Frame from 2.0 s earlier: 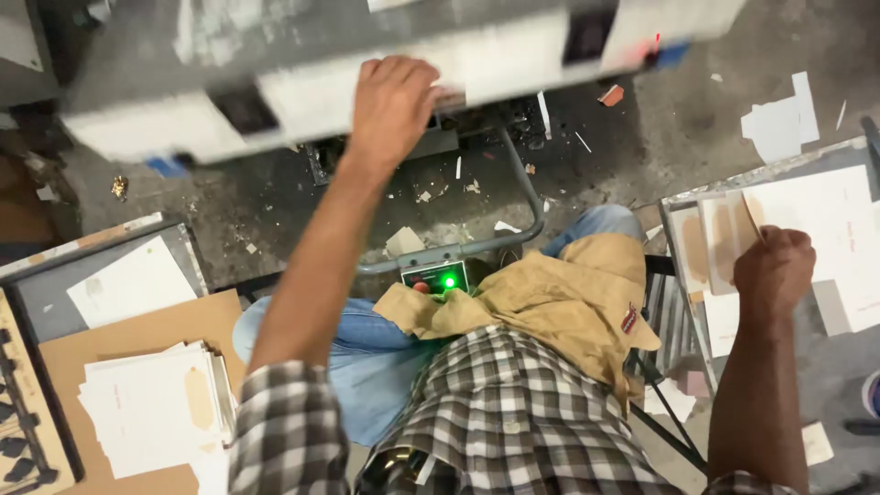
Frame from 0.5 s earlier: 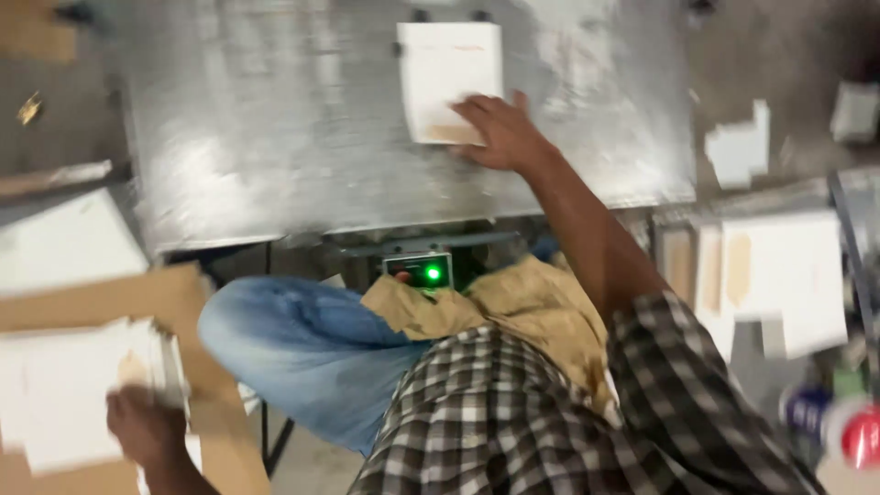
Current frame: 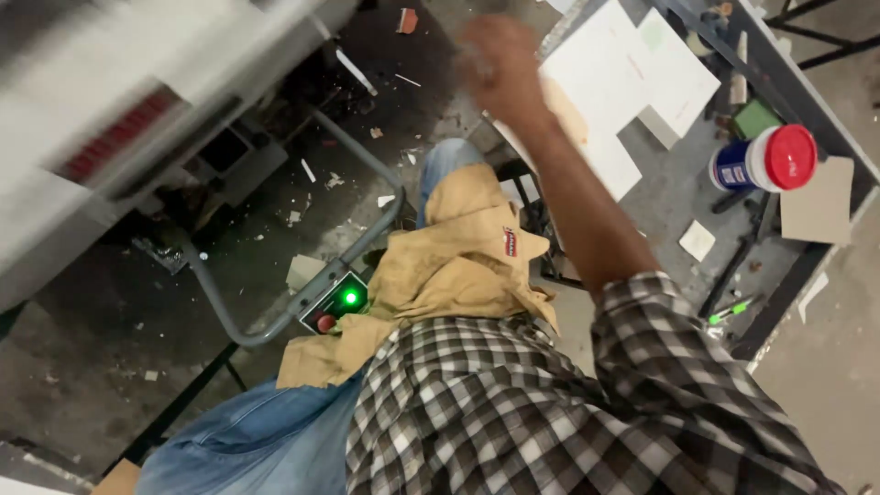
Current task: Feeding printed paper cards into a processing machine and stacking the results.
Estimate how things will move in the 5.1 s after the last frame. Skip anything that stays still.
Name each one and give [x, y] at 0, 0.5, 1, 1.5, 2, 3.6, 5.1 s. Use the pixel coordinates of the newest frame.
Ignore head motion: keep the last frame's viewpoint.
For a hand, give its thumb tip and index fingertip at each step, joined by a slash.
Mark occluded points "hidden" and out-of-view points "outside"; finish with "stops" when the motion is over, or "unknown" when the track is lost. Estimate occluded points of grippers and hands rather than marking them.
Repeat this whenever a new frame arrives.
white printed card: hidden hidden hidden hidden [182, 134] outside outside
white printed card: [594, 76] [594, 76] [591, 84] [580, 88] [569, 75] hidden hidden
right hand: [462, 60]/[463, 34] [633, 84]/[663, 52] [659, 69]/[655, 51] [575, 118]/[607, 65] [547, 137]/[556, 111] [488, 126]/[473, 103] unknown

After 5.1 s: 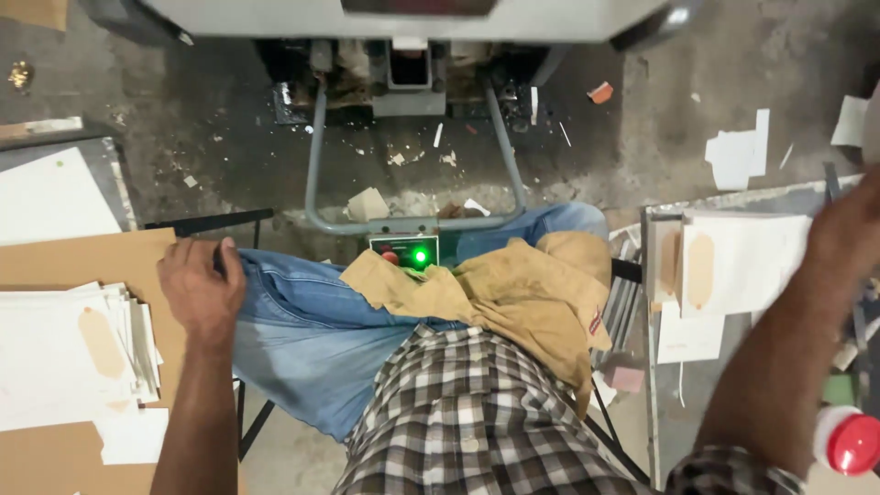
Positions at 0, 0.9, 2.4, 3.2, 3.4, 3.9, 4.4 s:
white printed card: hidden [446, 54] hidden hidden hidden [438, 1] [428, 98]
white printed card: [743, 264] [743, 264] [774, 264] [769, 271] [767, 274] [773, 270] [587, 72]
left hand: [227, 240]/[218, 255] [228, 242]/[220, 250] [220, 261]/[215, 262] [216, 254]/[213, 252] [299, 223]/[294, 201] [451, 82]/[444, 43] [404, 155]/[413, 145]

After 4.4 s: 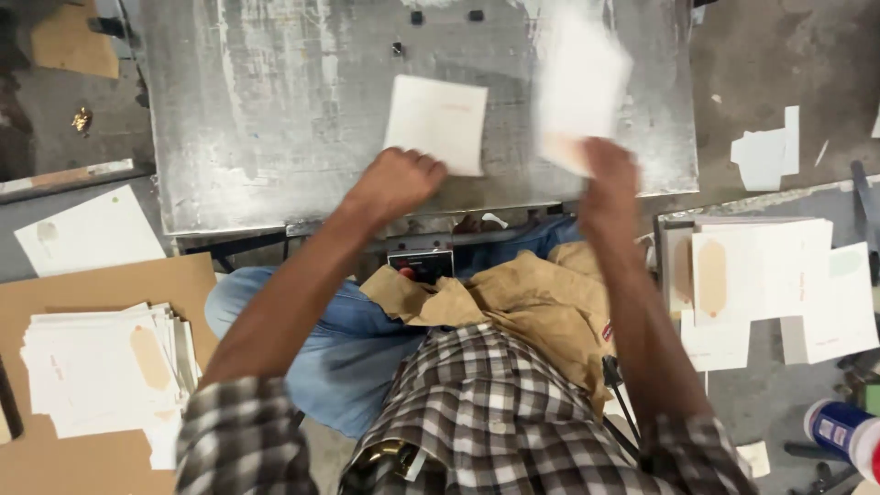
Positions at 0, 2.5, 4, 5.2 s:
white printed card: [437, 125] hidden [102, 367] hidden
white printed card: [580, 89] hidden [87, 215] hidden
white printed card: [760, 272] [800, 279] [450, 105] hidden
left hand: [419, 178]/[426, 169] [137, 302]/[135, 290] [136, 261]/[141, 259] unknown
right hand: [595, 180]/[587, 149] [702, 302]/[737, 273] [482, 167]/[462, 146] [543, 145]/[560, 110]

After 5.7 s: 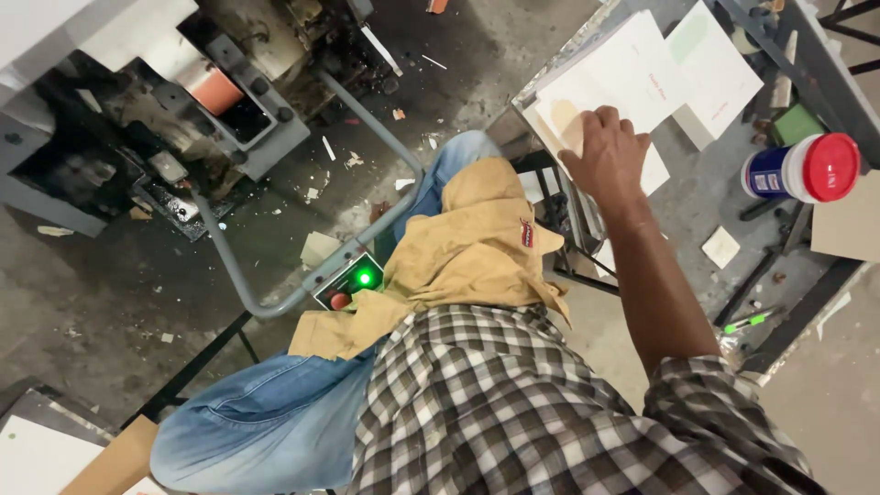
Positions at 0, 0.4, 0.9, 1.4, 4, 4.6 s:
white printed card: hidden hidden hidden [577, 122] [602, 84] [605, 94]
right hand: [562, 160]/[595, 111] [570, 156]/[586, 107] [588, 141]/[580, 131] [602, 118]/[597, 105] [558, 155]/[577, 110] [584, 140]/[576, 131]

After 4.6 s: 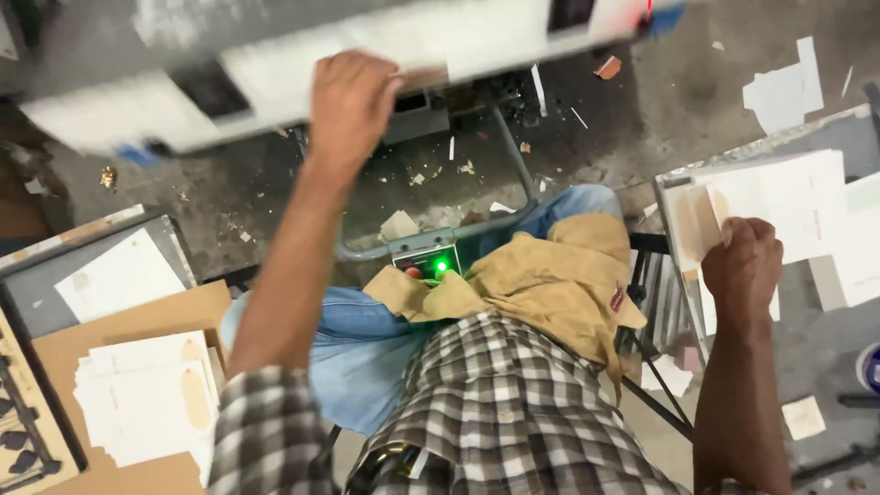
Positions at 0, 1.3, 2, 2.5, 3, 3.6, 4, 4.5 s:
white printed card: [773, 209] [393, 75] hidden hidden hidden hidden [387, 63] [242, 136]
white printed card: hidden [755, 213] [755, 213] [777, 186] [774, 191] [763, 196] [780, 184] [454, 92]
left hand: [394, 91]/[389, 74] [149, 409]/[149, 403] [210, 415]/[196, 413] unknown
right hand: [729, 242]/[724, 230] [443, 126]/[417, 114] [372, 38]/outside [661, 217]/[715, 181] [692, 240]/[727, 207] [715, 233]/[718, 218] [748, 216]/[748, 200] [493, 145]/[471, 124]

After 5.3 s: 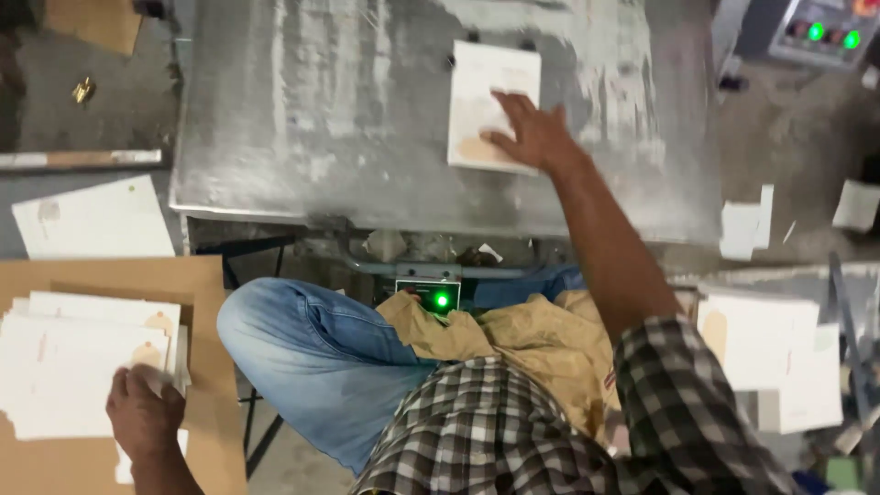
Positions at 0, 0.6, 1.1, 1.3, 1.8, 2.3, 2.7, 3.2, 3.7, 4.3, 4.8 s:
white printed card: [83, 374] hidden hidden hidden hidden hidden [119, 386] [119, 386] hidden hidden hidden
white printed card: [494, 106] hidden hidden hidden hidden [516, 128] [499, 120] [30, 284] [105, 382] stops
white printed card: [759, 341] [759, 341] [794, 306] [789, 310] [790, 315] [810, 321] [787, 266] [533, 187] [543, 209] [526, 194] [533, 210]
right hand: [482, 135]/[495, 89] [642, 259]/[671, 238] [708, 328]/[743, 309] [716, 328]/[730, 311] [702, 323]/[732, 313] [743, 341]/[749, 323] [768, 302]/[770, 284] [565, 237]/[567, 229] [594, 230]/[590, 219] [556, 208]/[555, 193] [565, 216]/[565, 201]

